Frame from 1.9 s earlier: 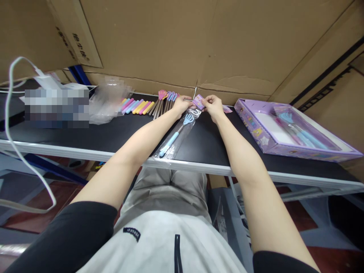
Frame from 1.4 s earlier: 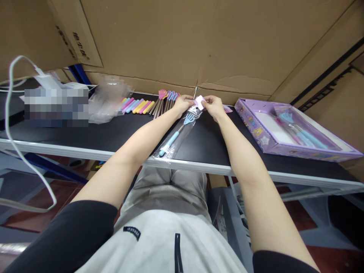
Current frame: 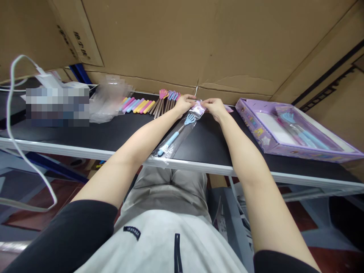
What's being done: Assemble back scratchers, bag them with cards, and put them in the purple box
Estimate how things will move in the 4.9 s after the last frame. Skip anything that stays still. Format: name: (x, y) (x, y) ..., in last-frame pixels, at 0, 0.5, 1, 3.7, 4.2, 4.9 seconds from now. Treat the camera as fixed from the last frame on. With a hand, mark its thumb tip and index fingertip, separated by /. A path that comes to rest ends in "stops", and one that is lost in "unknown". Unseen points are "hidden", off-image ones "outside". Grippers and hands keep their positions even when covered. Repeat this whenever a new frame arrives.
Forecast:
blue back scratcher in clear bag: (178, 133) (182, 129) (181, 130) (174, 115) (174, 114) (175, 106)
small pink-purple card: (198, 108) (204, 107) (203, 109) (169, 86) (170, 87) (169, 82)
left hand: (195, 105)/(197, 99) (198, 110)/(197, 112) (197, 110)/(196, 112) unknown
right hand: (197, 105)/(201, 104) (203, 103)/(207, 101) (199, 105)/(206, 104) (176, 143)/(164, 112) (171, 143)/(160, 114) (177, 134)/(167, 111)

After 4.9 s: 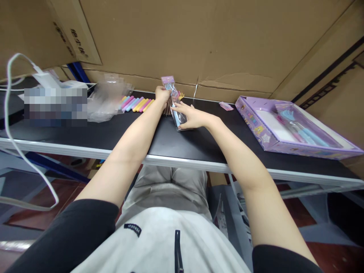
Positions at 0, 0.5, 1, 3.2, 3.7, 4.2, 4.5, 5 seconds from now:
blue back scratcher in clear bag: (175, 105) (174, 103) (179, 100) hidden (291, 122) (294, 124) (297, 126) (297, 126)
right hand: (176, 133)/(166, 109) (180, 130)/(168, 106) (183, 110)/(182, 97) unknown

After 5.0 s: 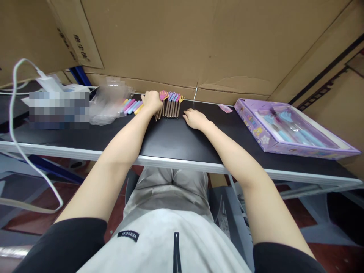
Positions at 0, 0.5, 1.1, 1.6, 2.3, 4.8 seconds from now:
pink telescopic back scratcher: (160, 102) (160, 102) (161, 102) (164, 93) (190, 107) (190, 102)
left hand: (160, 104)/(160, 99) (162, 104)/(157, 101) (162, 105)/(158, 102) (163, 98)/(162, 99) (183, 110)/(181, 109) (155, 102)/(150, 100)
right hand: (184, 116)/(183, 114) (184, 116)/(183, 114) (184, 116)/(184, 114) (184, 116)/(183, 113) (185, 109)/(183, 108) (191, 106)/(186, 103)

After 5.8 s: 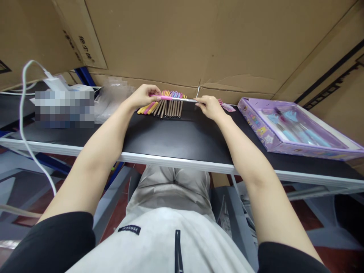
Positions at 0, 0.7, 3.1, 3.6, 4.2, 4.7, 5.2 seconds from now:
pink telescopic back scratcher: (196, 101) (197, 104) (193, 110) (193, 110) (193, 110) (194, 109) (199, 107)
pink handle sleeve: (163, 97) (178, 104) (190, 117) (189, 118) (189, 117) (193, 114) (191, 107)
left hand: (164, 101)/(160, 98) (176, 106)/(173, 105) (93, 108)/(71, 101) (94, 96)/(80, 91) (184, 110)/(180, 109) (191, 120)/(187, 120) (190, 108)/(187, 109)
right hand: (196, 104)/(190, 101) (191, 106)/(185, 105) (194, 111)/(189, 110) (195, 110)/(190, 110) (203, 109)/(200, 110) (203, 111)/(199, 113) (206, 105)/(202, 105)

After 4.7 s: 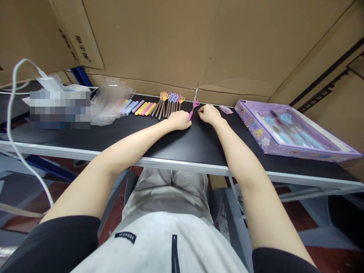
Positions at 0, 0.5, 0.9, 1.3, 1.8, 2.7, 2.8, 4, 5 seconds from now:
pink telescopic back scratcher: (192, 111) (196, 109) (204, 99) (202, 97) (191, 97) (189, 98) (189, 98) (194, 89) (193, 88)
pink handle sleeve: (191, 116) (189, 109) (190, 103) (189, 104) (179, 104) (176, 105) (176, 105) (141, 92) (140, 91)
left hand: (189, 121)/(185, 121) (188, 110)/(185, 111) (183, 107)/(183, 107) (181, 109)/(180, 111) (181, 106)/(175, 107) (181, 106)/(176, 107) (182, 106)/(177, 108) (148, 95)/(147, 97) (147, 93)/(146, 95)
right hand: (201, 113)/(197, 115) (204, 107)/(200, 106) (212, 91)/(211, 91) (211, 83)/(210, 89) (200, 84)/(201, 92) (194, 84)/(197, 93) (194, 84)/(197, 93) (240, 85)/(240, 87) (237, 83)/(237, 87)

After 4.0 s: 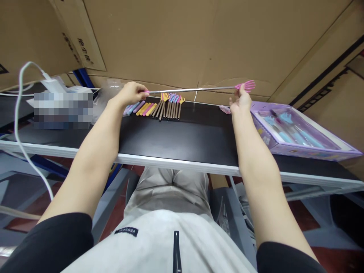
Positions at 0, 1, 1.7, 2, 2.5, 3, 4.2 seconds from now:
pink telescopic back scratcher: (195, 89) (193, 89) (190, 84) (195, 88) (186, 99) (181, 103) (200, 113)
pink handle sleeve: (142, 93) (141, 91) (150, 87) (140, 90) (172, 103) (170, 115) (201, 121)
left hand: (149, 96)/(148, 97) (148, 93)/(147, 96) (154, 87)/(156, 91) unknown
right hand: (240, 85)/(240, 87) (236, 84)/(237, 87) (231, 75)/(222, 82) (244, 86)/(241, 87) (191, 89)/(191, 96) (180, 104)/(180, 107) (199, 114)/(197, 109)

